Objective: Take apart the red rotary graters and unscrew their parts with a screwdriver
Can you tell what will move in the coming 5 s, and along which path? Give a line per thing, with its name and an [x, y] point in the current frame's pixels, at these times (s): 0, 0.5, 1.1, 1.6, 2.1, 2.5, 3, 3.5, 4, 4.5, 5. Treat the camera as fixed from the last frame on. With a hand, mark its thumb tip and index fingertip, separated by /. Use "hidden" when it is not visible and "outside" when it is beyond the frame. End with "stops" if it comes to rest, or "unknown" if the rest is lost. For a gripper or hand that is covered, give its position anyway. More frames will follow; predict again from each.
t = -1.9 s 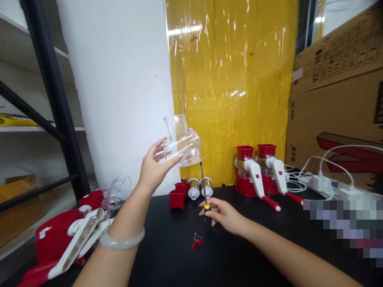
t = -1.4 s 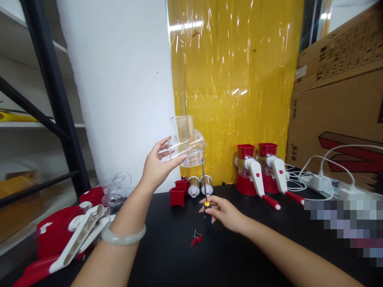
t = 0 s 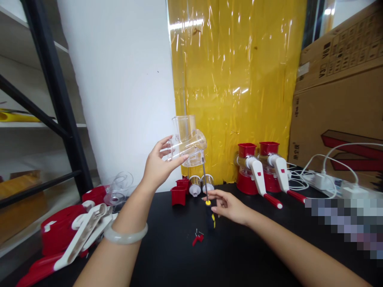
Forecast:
right hand: [209, 211]/[204, 196] [207, 215]/[203, 196] [204, 215]/[203, 202] [204, 214]/[202, 208] [206, 216]/[204, 200] [206, 214]/[207, 194] [206, 213]/[206, 192] [205, 215]/[204, 192] [204, 218]/[205, 192] [206, 220]/[203, 195] [207, 225]/[200, 197]

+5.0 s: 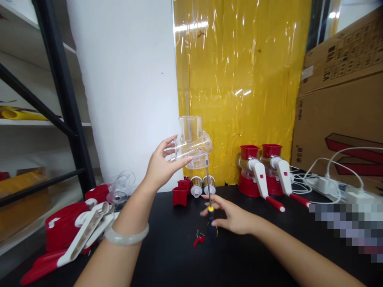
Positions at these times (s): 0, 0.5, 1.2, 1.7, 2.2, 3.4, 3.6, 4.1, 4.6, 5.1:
right hand: [209, 226]/[202, 198] [208, 233]/[204, 199] [206, 233]/[204, 199] [207, 232]/[204, 200] [214, 242]/[202, 201] [214, 239]/[201, 201] [212, 240]/[204, 199] [212, 237]/[204, 195] [211, 231]/[203, 201] [212, 235]/[205, 198]

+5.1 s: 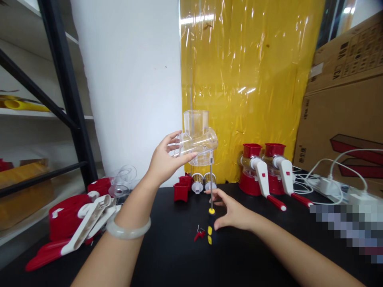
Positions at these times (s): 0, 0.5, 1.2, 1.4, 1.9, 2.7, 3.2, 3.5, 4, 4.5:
clear plastic grater housing: [198, 139] [198, 139] [198, 138] [198, 138] [199, 136] [191, 130] [135, 120] [144, 169] [144, 193] [144, 201]
clear plastic base plate: [202, 163] [202, 164] [202, 163] [203, 163] [204, 163] [205, 161] [213, 160] stops
left hand: [196, 156]/[183, 133] [196, 156]/[183, 133] [196, 154]/[183, 133] [196, 155]/[183, 133] [196, 155]/[184, 132] [190, 149]/[176, 130] [128, 127]/[130, 131] [132, 164]/[137, 170] [151, 185]/[138, 167] [161, 193]/[152, 171]
right hand: [213, 231]/[206, 195] [211, 230]/[203, 211] [210, 226]/[206, 214] stops

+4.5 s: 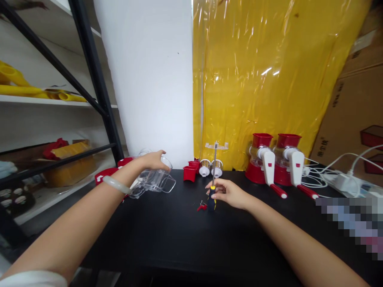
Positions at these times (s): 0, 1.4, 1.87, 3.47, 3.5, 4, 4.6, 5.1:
clear plastic grater housing: [158, 175] [157, 165] [155, 163] [143, 161] stops
left hand: [171, 170]/[165, 153] [165, 163]/[151, 153] [164, 160]/[145, 156] [149, 158]/[152, 152] [149, 158]/[152, 152] [149, 158]/[149, 156] [153, 156]/[150, 153] [150, 156]/[150, 153]

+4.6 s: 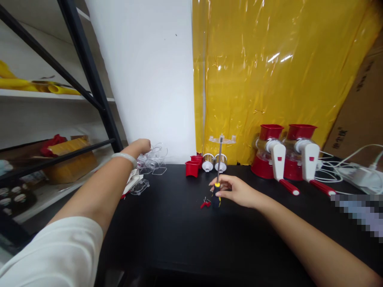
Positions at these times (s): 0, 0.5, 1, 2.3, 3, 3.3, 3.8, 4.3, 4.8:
black and yellow screwdriver: [217, 184] [219, 183] [217, 184] [216, 183] [214, 183] [214, 183] [216, 183] [244, 175] [240, 180]
clear plastic base plate: [223, 140] [224, 140] [223, 141] [223, 140] [216, 139] [216, 139] [199, 132] [194, 158] [203, 184]
left hand: [154, 151]/[150, 149] [150, 151]/[150, 149] [156, 148]/[152, 147] [216, 133]/[214, 119] [215, 144]/[218, 133] [214, 142]/[218, 132] [201, 132]/[201, 124] [199, 159]/[199, 156] [204, 184]/[205, 179]
right hand: [214, 196]/[211, 188] [216, 196]/[212, 187] [214, 196]/[211, 187] [214, 196]/[210, 186] [212, 196]/[207, 186] [213, 195]/[207, 186] [214, 196]/[209, 187] [252, 179]/[244, 177] [247, 180]/[241, 182]

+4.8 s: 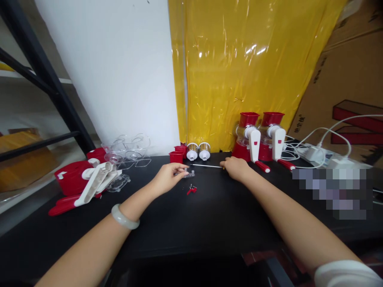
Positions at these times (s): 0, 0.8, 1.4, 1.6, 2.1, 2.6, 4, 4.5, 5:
clear plastic base plate: [187, 173] [190, 180] [161, 158] [139, 162] [151, 169] [165, 173] hidden [120, 179] [122, 179]
left hand: [188, 173]/[189, 168] [194, 184]/[197, 176] [164, 152]/[163, 149] [143, 150]/[141, 151] [157, 161]/[152, 161] [168, 168]/[166, 163] unknown
right hand: [227, 166]/[222, 168] [224, 169]/[219, 171] [224, 170]/[219, 171] [224, 170]/[218, 171] [223, 170]/[218, 168] [220, 169]/[218, 167] [218, 172]/[218, 170] stops

